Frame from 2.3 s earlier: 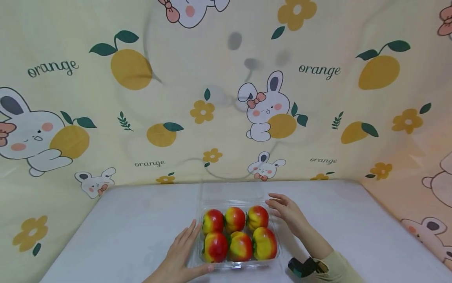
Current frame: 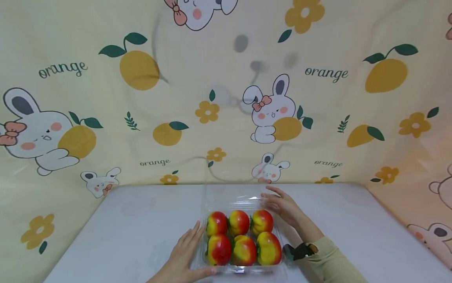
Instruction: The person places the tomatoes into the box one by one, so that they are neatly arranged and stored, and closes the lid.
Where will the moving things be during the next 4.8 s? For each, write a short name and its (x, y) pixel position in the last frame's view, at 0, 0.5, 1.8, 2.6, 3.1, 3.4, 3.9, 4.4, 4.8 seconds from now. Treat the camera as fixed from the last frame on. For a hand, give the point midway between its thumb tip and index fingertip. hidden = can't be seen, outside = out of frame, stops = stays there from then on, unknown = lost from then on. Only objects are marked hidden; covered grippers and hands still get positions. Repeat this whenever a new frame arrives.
left hand: (216, 243) (218, 243) (221, 241) (221, 239) (219, 239) (213, 229) (205, 209) (210, 207) (212, 212)
right hand: (270, 191) (270, 187) (280, 179) (283, 183) (284, 186) (282, 191) (282, 198) (285, 204) (285, 207)

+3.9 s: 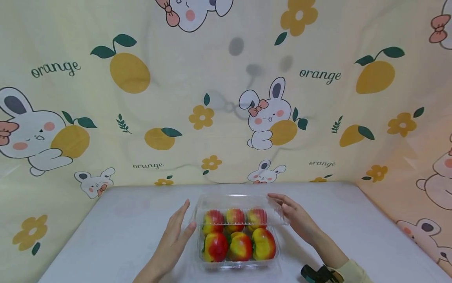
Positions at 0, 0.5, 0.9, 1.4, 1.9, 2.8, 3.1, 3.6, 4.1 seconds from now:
left hand: (198, 209) (204, 207) (205, 213) (206, 220) (206, 224) (202, 232) (199, 238) stops
right hand: (276, 198) (278, 204) (279, 207) (279, 212) (278, 216) (281, 223) (282, 227) (282, 232) (282, 232)

